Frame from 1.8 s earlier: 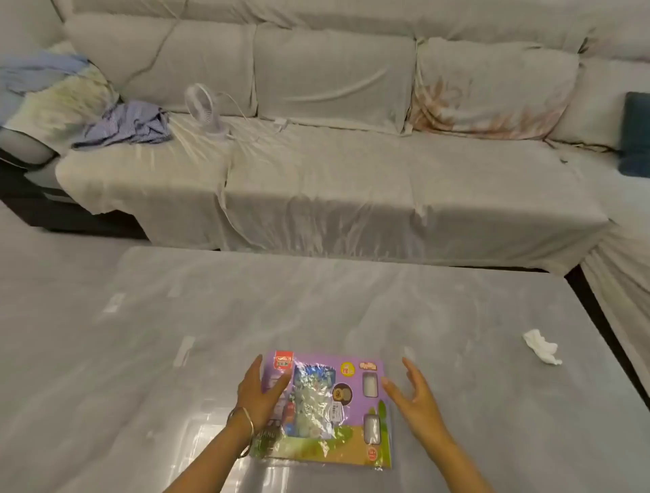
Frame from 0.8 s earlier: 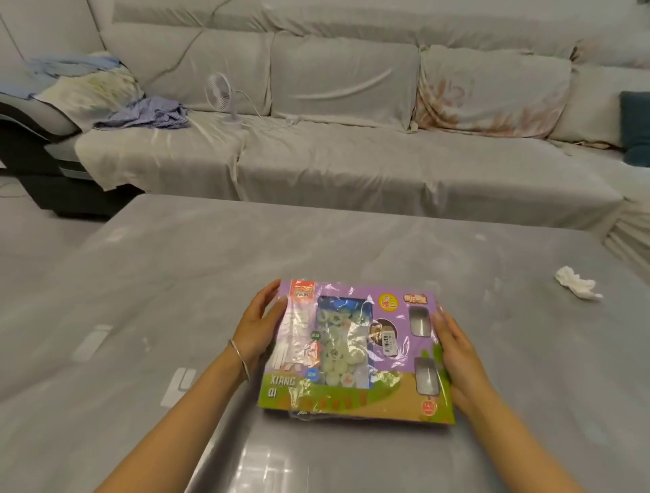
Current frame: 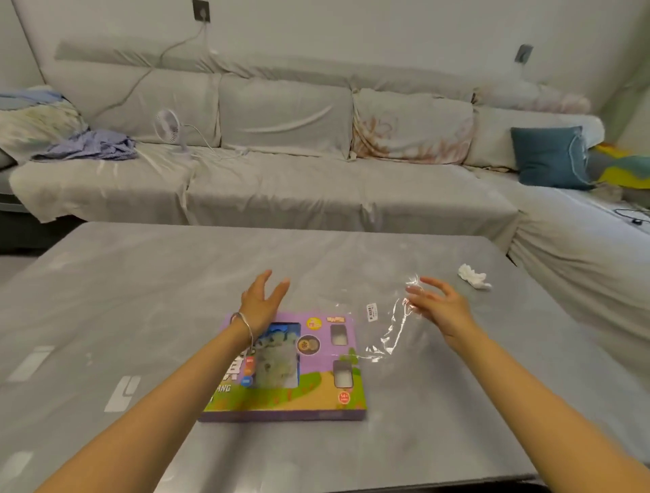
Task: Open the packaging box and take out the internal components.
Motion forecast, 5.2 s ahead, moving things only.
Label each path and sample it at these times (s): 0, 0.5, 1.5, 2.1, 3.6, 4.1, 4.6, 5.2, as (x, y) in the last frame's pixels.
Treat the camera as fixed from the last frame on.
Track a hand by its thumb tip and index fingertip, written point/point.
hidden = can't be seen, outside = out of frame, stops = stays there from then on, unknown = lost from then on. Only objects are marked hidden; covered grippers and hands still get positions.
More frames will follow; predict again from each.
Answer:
clear plastic wrapper: (381, 320) (463, 244) (506, 293) (496, 299) stops
blue chess piece case with clear lid: (276, 356) (276, 356) (276, 356) (276, 356) (276, 356) (298, 353) (368, 358) (398, 360)
clear plastic insert tray: hidden hidden hidden hidden hidden (387, 358) (397, 363) (428, 365)
white chessboard sheet with red grid: hidden hidden hidden hidden hidden hidden (393, 356) (427, 358)
left hand: (285, 279)/(270, 268) (396, 257)/(367, 263) (449, 332)/(429, 305) (284, 344)/(261, 312) (300, 350)/(283, 319) (306, 358)/(287, 321) (360, 388)/(349, 339) (288, 350)/(244, 322)
right hand: (408, 297)/(417, 279) (527, 229)/(543, 215) (509, 334)/(548, 323) (343, 355)/(342, 340) (371, 334)/(351, 346) (403, 331)/(393, 340) (396, 381)/(387, 351) (376, 366)/(374, 336)

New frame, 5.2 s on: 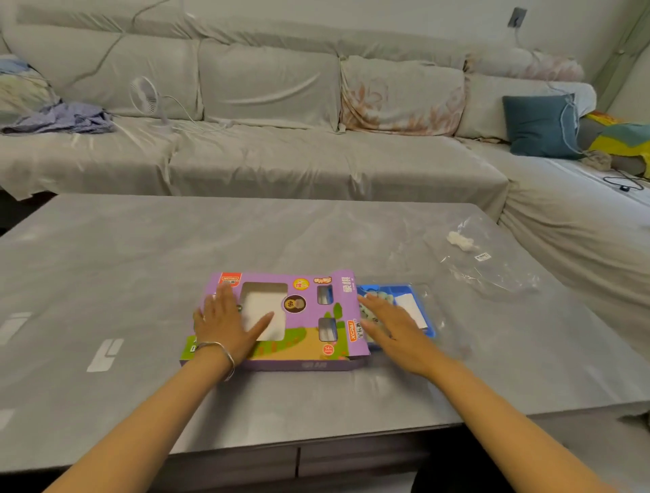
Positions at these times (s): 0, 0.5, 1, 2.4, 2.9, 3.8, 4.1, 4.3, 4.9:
purple xiangqi cardboard box: (276, 319) (267, 306) (216, 294) (317, 207) (403, 194) (399, 223) stops
blue chess piece case with clear lid: (381, 313) (375, 311) (328, 306) (323, 312) (323, 312) (322, 316) (325, 310) (325, 309) (329, 297)
clear plastic insert tray: (411, 317) (395, 316) (349, 309) (329, 332) (329, 332) (329, 332) (328, 323) (331, 323) (333, 306)
white chessboard sheet with red grid: (410, 310) (399, 311) (349, 308) (355, 309) (355, 309) (355, 309) (358, 308) (357, 309) (366, 316)
left hand: (271, 310)/(227, 285) (210, 296)/(187, 272) (135, 275)/(123, 268) (299, 213)/(293, 218) (356, 196)/(359, 197) (343, 290)/(327, 262) (317, 301)/(282, 275) (290, 294)/(268, 275) (287, 280)/(284, 265)
right hand: (360, 320)/(358, 294) (314, 315)/(329, 281) (293, 313)/(301, 287) (355, 241)/(358, 233) (447, 198)/(453, 191) (376, 282)/(380, 267) (367, 300)/(377, 286) (361, 304)/(372, 291) (322, 295)/(332, 254)

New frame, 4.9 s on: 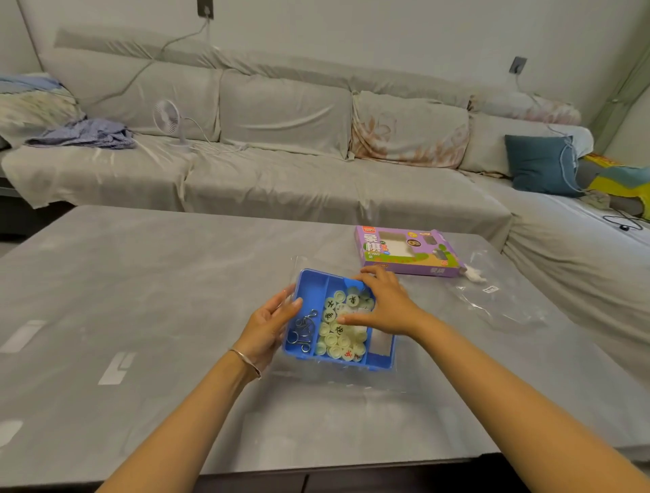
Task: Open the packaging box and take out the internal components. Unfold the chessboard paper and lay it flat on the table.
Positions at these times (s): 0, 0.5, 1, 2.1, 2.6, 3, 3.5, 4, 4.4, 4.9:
blue chess piece case with clear lid: (342, 320) (350, 282) (336, 332) (327, 340) (327, 340) (332, 344) (320, 355) (324, 350) stops
clear plastic insert tray: (342, 330) (280, 298) (222, 269) (417, 251) (419, 257) stops
white chessboard sheet with red grid: (381, 342) (374, 317) (333, 358) hidden (337, 376) (333, 371) (321, 387) (309, 378) stops
left hand: (307, 302)/(302, 287) (265, 284)/(265, 279) (217, 279)/(187, 275) (399, 270)/(384, 272) (397, 279)/(376, 266) (344, 331)/(318, 302) (313, 350)/(295, 315) (318, 333)/(307, 308) (318, 333)/(311, 306) (321, 334)/(298, 323)
right hand: (339, 319)/(349, 278) (360, 264)/(367, 265) (350, 318)/(361, 305) (452, 267)/(451, 262) (441, 289)/(460, 270) (353, 333)/(360, 313) (348, 341)/(357, 354) (337, 377)/(341, 352) (337, 382)/(343, 354) (346, 344)/(357, 355)

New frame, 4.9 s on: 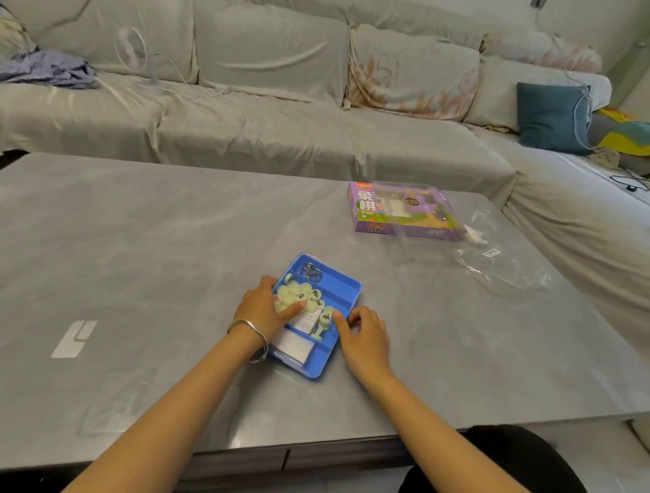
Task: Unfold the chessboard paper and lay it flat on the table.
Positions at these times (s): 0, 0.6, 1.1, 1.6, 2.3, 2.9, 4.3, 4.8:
blue chess piece case with clear lid: (311, 314) (311, 307) (306, 307) (309, 304) (306, 320) (301, 318) (303, 320) (172, 275)
white chessboard sheet with red grid: (292, 347) (312, 352) (307, 351) (313, 350) (297, 351) hidden (300, 327) (236, 288)
left hand: (306, 300)/(282, 288) (312, 299)/(278, 273) (303, 301)/(270, 276) (307, 300)/(270, 271) (313, 305)/(286, 291) (344, 342)/(291, 277) (267, 312)/(269, 287) (131, 279)/(122, 258)
right hand: (334, 311)/(345, 323) (350, 303)/(344, 298) (339, 303)/(332, 306) (348, 307)/(343, 307) (348, 322)/(342, 330) (347, 324)/(341, 329) (318, 314)/(316, 309) (256, 274)/(246, 279)

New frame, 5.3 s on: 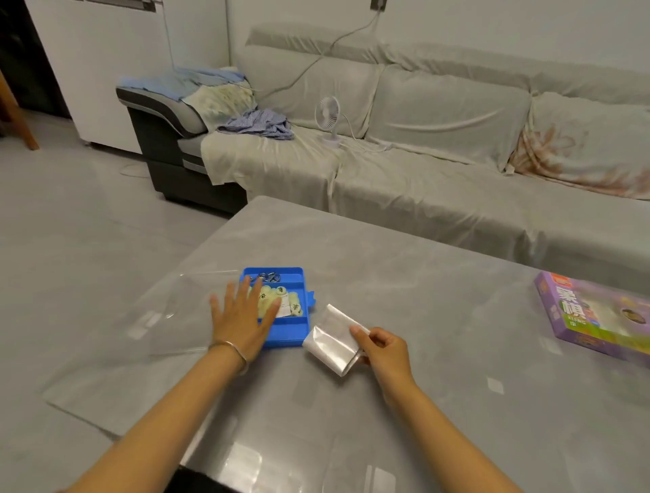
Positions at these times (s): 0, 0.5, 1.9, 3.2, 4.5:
white chessboard sheet with red grid: (336, 341) (377, 326) (531, 385) (505, 392) (525, 357)
left hand: (277, 296)/(257, 276) (366, 315)/(371, 314) (541, 284)/(514, 309) (538, 265)/(522, 306) (529, 273)/(555, 292)
right hand: (352, 328)/(352, 344) (403, 310)/(395, 333) (545, 307)/(529, 279) (561, 315)/(517, 281) (574, 291)/(555, 286)

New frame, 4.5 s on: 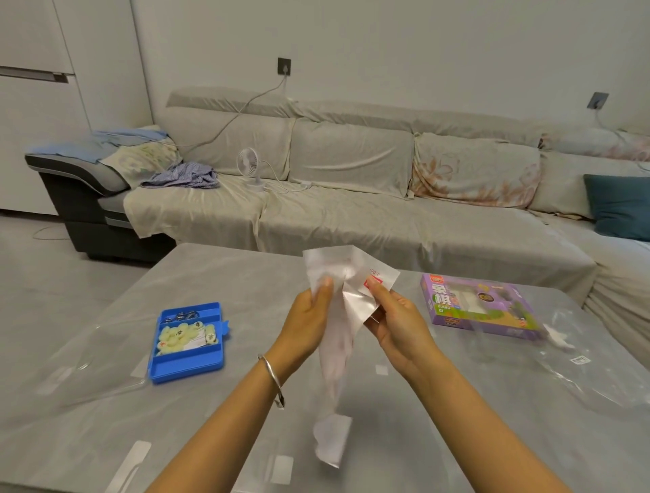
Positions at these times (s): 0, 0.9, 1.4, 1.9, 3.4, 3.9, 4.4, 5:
white chessboard sheet with red grid: (340, 330) (325, 368) (341, 346) (349, 327) (327, 360) (323, 361) stops
left hand: (334, 274)/(349, 284) (364, 284)/(365, 280) (361, 268)/(366, 270) (270, 232)/(275, 242) (324, 366)/(319, 336) (310, 383)/(307, 349) (214, 341)/(199, 320) (167, 347)/(148, 338)
right hand: (367, 281)/(355, 280) (371, 278)/(356, 281) (368, 273)/(357, 268) (442, 262)/(422, 269) (343, 344)/(350, 328) (361, 379)/(368, 354) (277, 345)/(284, 330) (208, 334)/(216, 322)

